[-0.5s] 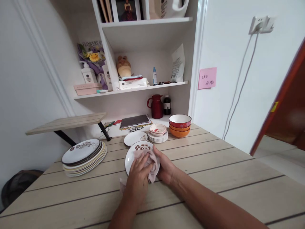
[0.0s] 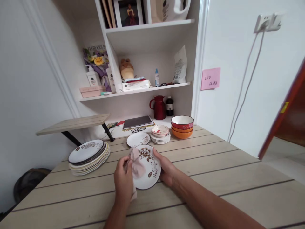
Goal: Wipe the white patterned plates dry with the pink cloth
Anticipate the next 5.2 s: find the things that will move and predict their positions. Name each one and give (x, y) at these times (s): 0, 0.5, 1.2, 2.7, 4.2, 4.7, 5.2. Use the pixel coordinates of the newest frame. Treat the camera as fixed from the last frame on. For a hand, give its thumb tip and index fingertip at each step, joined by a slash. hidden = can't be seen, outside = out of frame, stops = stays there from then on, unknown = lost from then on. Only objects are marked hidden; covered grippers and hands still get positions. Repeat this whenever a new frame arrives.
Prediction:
white floral patterned plate: (144, 167) (147, 171) (145, 159) (146, 162) (142, 162) (143, 166) (141, 171)
pink cloth: (135, 169) (145, 167) (148, 164) (142, 166) (153, 166) (136, 156) (145, 156)
left hand: (130, 160)/(130, 159) (138, 159)/(139, 155) (141, 182)/(144, 168) (143, 173)/(144, 155) (154, 172)/(158, 166) (140, 158)/(139, 155) (147, 161)/(149, 155)
right hand: (152, 150)/(143, 156) (149, 150)/(141, 158) (156, 146)/(148, 151) (152, 150)/(146, 153) (154, 146)/(146, 155) (152, 148)/(144, 154) (150, 150)/(142, 156)

